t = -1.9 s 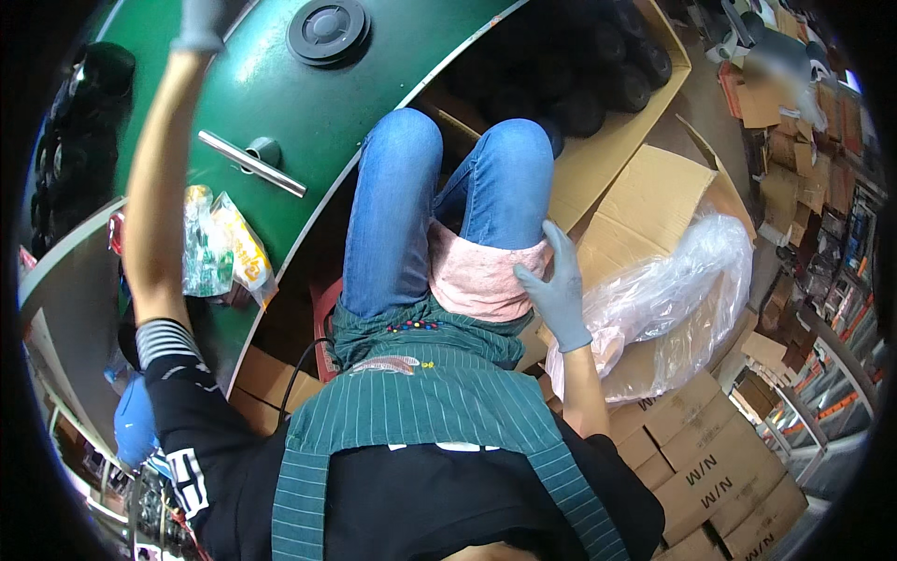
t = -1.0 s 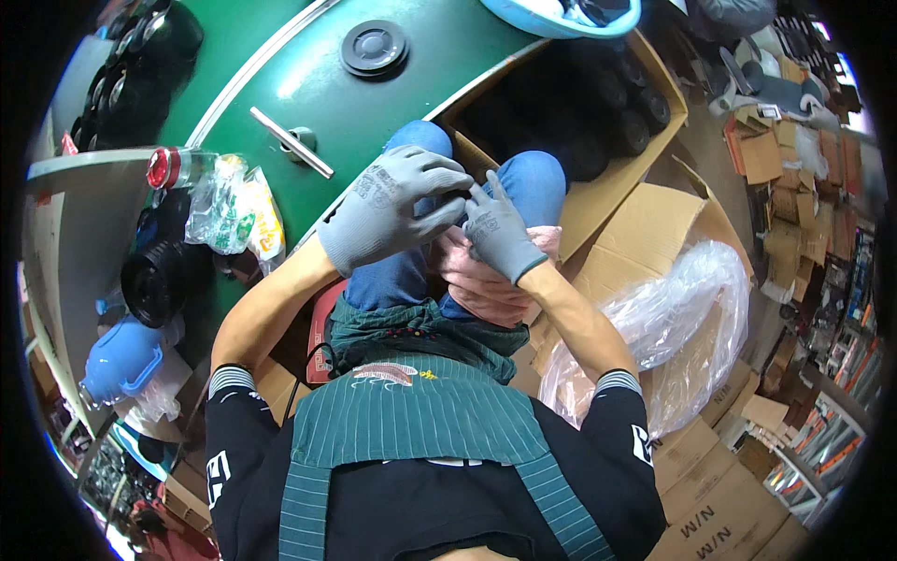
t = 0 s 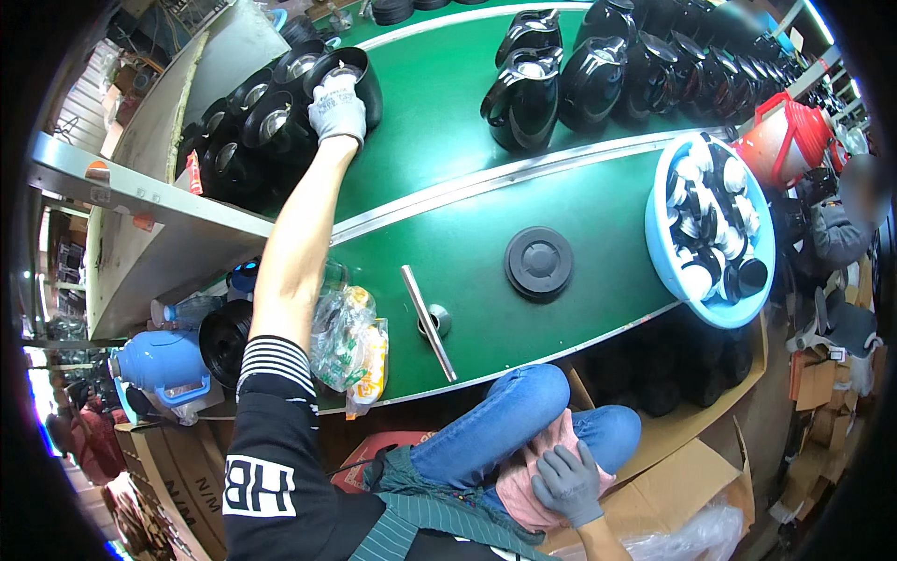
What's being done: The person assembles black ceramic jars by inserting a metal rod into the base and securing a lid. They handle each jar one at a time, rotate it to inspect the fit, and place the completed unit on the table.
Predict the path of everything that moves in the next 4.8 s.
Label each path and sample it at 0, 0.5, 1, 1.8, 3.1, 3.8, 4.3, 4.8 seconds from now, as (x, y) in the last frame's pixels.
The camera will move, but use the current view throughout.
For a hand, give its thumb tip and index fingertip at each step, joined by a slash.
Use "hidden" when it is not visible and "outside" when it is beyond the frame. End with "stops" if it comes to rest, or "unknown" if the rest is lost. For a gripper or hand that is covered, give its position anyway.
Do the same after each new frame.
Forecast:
pink cloth: (540, 477) (536, 501) stops
glossy black jar with handle: (345, 87) (485, 240) (543, 475) (475, 398) (473, 433) (491, 449) (492, 474) (481, 464)
round black base cap: hidden hidden hidden hidden (551, 480) (577, 466) (572, 504) (563, 511)
left hand: (350, 95)/(353, 78) (406, 286)/(427, 278) (435, 528)/(489, 544) (487, 408)/(496, 384) (459, 441)/(493, 426) (447, 456)/(459, 433) (448, 483)/(464, 454) (440, 449)/(454, 429)
right hand: (536, 478)/(542, 467) (555, 441)/(598, 408) (570, 532)/(599, 501) (649, 394)/(639, 382) (520, 536)/(559, 495) (573, 510)/(582, 465) (587, 504)/(573, 454) (545, 541)/(583, 493)

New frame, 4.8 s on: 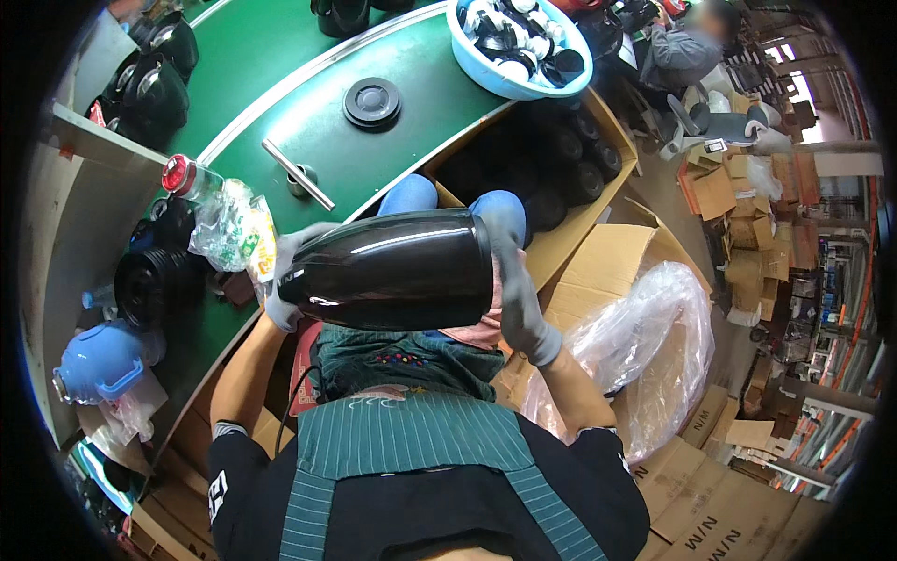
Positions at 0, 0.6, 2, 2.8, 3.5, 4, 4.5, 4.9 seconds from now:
glossy black jar with handle: (390, 271) (402, 281) (430, 312) (430, 312) (428, 308) (449, 245) (281, 74) (286, 14)
round black base cap: (486, 266) (503, 281) (440, 290) (440, 290) (436, 289) (523, 217) hidden hidden
metal T-handle wrench: (300, 175) (300, 175) (452, 248) (457, 283) (373, 159) (315, 164) (310, 176) (310, 176)
left hand: (340, 256)/(345, 234) (360, 269)/(366, 236) (479, 304)/(482, 217) (545, 243)/(548, 258) (354, 178)/(343, 173) (347, 213)/(314, 172) (284, 105)/(256, 84) (294, 7)/outside
right hand: (484, 289)/(485, 223) (507, 304)/(509, 214) (478, 201)/(455, 181) (376, 374)/(405, 362) (445, 340)/(470, 262) (512, 261)/(519, 220) (424, 184)/(383, 192) (436, 185)/(383, 196)

